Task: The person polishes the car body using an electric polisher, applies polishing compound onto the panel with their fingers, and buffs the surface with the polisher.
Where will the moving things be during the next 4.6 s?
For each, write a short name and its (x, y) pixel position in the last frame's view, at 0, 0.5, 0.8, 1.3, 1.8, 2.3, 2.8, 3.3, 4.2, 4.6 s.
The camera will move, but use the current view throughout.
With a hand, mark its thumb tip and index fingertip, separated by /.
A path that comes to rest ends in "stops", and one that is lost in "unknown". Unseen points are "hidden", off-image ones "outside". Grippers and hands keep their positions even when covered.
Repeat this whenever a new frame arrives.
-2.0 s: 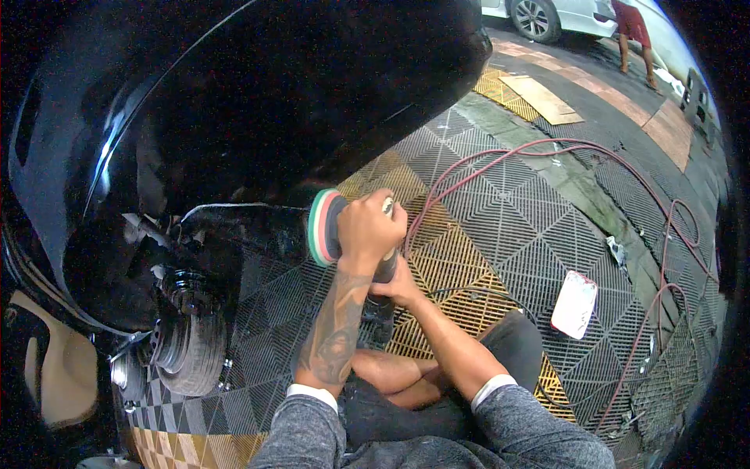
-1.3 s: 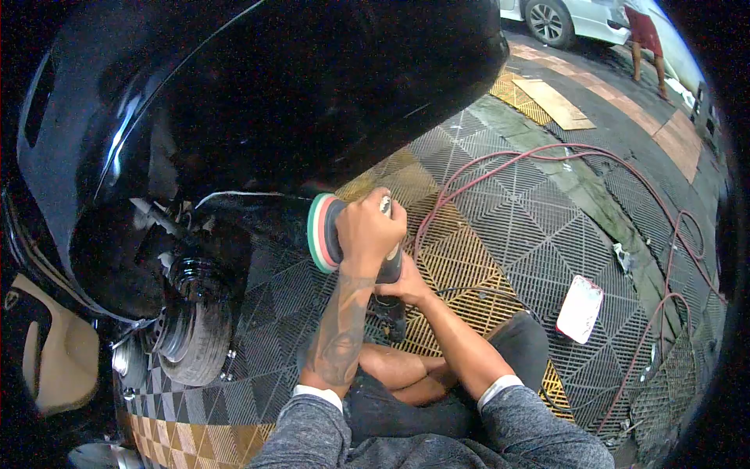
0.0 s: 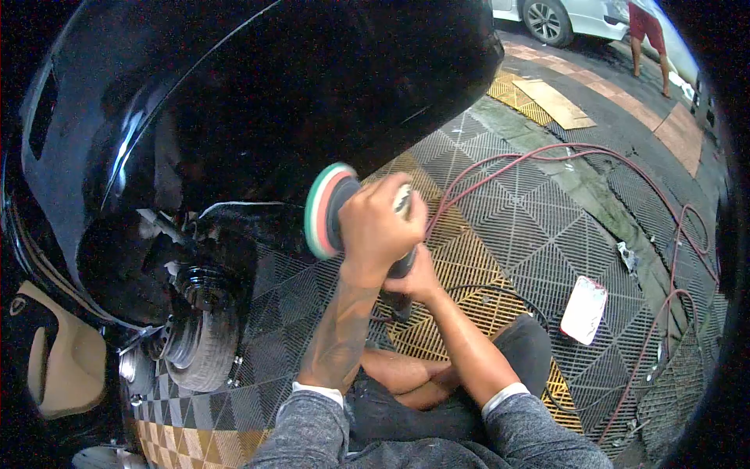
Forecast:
electric polisher with green pad: (357, 223) (370, 223) (350, 244) (349, 233) (416, 177) (432, 177) (410, 198) (394, 220) (389, 227) (386, 225)
left hand: (416, 193)/(408, 178) (423, 187)/(414, 175) (386, 199)/(377, 189) (394, 189)/(383, 177) (468, 161)/(463, 143) (435, 271)/(393, 238) (445, 250)/(416, 214) (431, 263)/(414, 233) (428, 268)/(408, 234) (425, 267)/(410, 238)
right hand: (380, 283)/(390, 230) (397, 277)/(402, 230) (387, 291)/(384, 238) (387, 285)/(387, 230) (420, 248)/(431, 205) (413, 238)/(443, 195) (416, 236)/(438, 202) (407, 246)/(422, 215) (404, 250)/(413, 218) (401, 251)/(416, 216)

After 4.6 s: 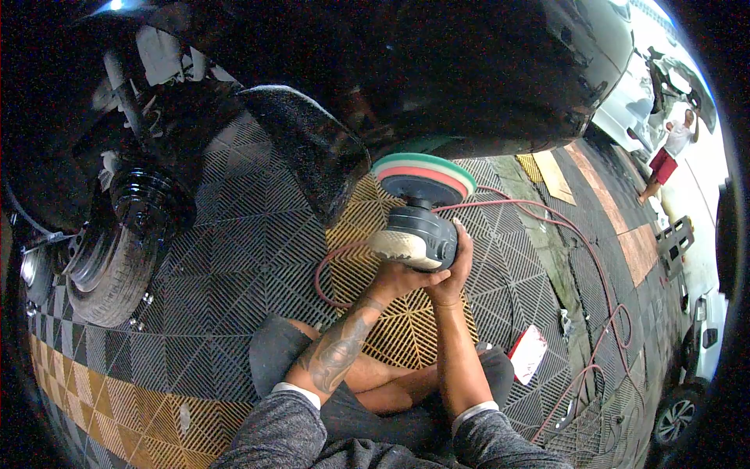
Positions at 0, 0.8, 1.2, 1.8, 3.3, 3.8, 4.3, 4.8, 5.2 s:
electric polisher with green pad: (418, 217) (425, 211) (428, 207) (426, 210) (425, 209) (431, 198) (438, 187) (454, 179) (448, 181)
left hand: (447, 278)/(433, 240) (457, 280)/(444, 234) (459, 278)/(450, 236) (457, 276)/(443, 238) (454, 280)/(438, 232) (462, 281)/(443, 222) (470, 273)/(448, 232) (471, 276)/(442, 221) (468, 275)/(440, 225)
right hand: (423, 250)/(458, 223) (439, 243)/(466, 218) (431, 243)/(474, 215) (433, 244)/(463, 218) (434, 245)/(463, 218) (435, 241)/(471, 210) (432, 237)/(476, 203) (438, 240)/(483, 206) (433, 241)/(476, 206)

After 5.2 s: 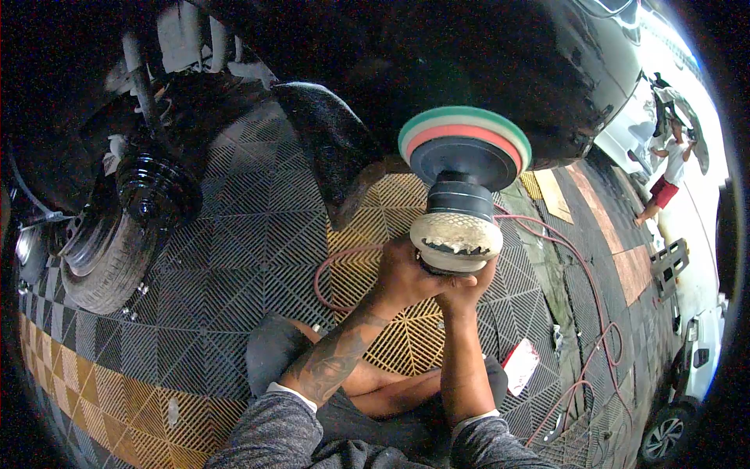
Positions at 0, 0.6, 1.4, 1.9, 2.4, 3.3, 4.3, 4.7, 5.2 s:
electric polisher with green pad: (459, 193) (452, 197) (459, 175) (470, 178) (453, 191) (458, 194) (459, 168) (467, 167) (460, 160)
left hand: (474, 284)/(448, 235) (472, 283)/(446, 236) (471, 279)/(442, 218) (477, 281)/(448, 212) (477, 281)/(449, 226) (472, 281)/(448, 230) (474, 273)/(444, 211) (474, 273)/(445, 207) (476, 269)/(446, 201)
right hand: (442, 250)/(483, 219) (438, 251)/(481, 218) (437, 246)/(485, 211) (443, 249)/(493, 213) (433, 251)/(482, 217) (428, 254)/(477, 221) (425, 243)/(481, 204) (423, 242)/(485, 205) (424, 239)/(485, 198)

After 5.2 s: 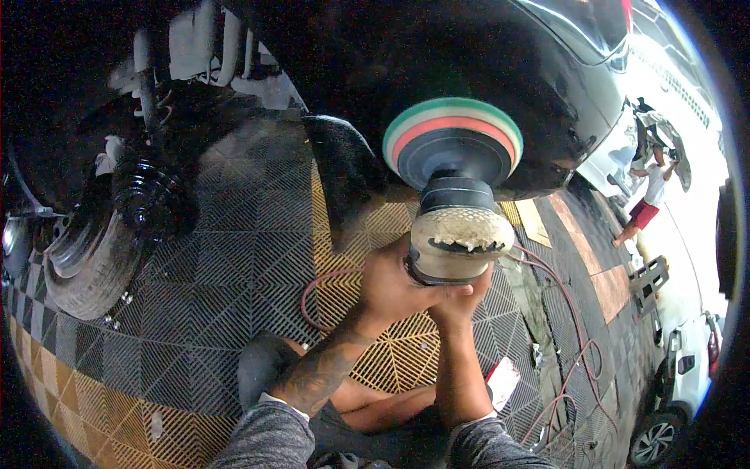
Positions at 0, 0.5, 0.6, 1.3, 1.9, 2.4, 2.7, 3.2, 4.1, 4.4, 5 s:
electric polisher with green pad: (456, 193) (471, 194) (468, 191) (453, 192) (464, 205) (455, 213) (451, 213) (453, 216) (451, 203) (462, 204) (463, 194)
left hand: (468, 290)/(443, 230) (470, 293)/(442, 230) (469, 293)/(441, 228) (468, 292)/(440, 229) (475, 293)/(447, 243) (470, 298)/(440, 247) (469, 298)/(440, 246) (467, 301)/(439, 248) (474, 296)/(445, 244) (477, 294)/(448, 247) (478, 287)/(449, 235)
right hand: (419, 264)/(474, 227) (422, 265)/(474, 236) (420, 264)/(471, 234) (419, 266)/(470, 233) (428, 269)/(477, 236) (424, 275)/(473, 241) (424, 275)/(470, 242) (422, 277)/(468, 246) (422, 271)/(472, 236) (427, 272)/(476, 236) (424, 262)/(475, 229)

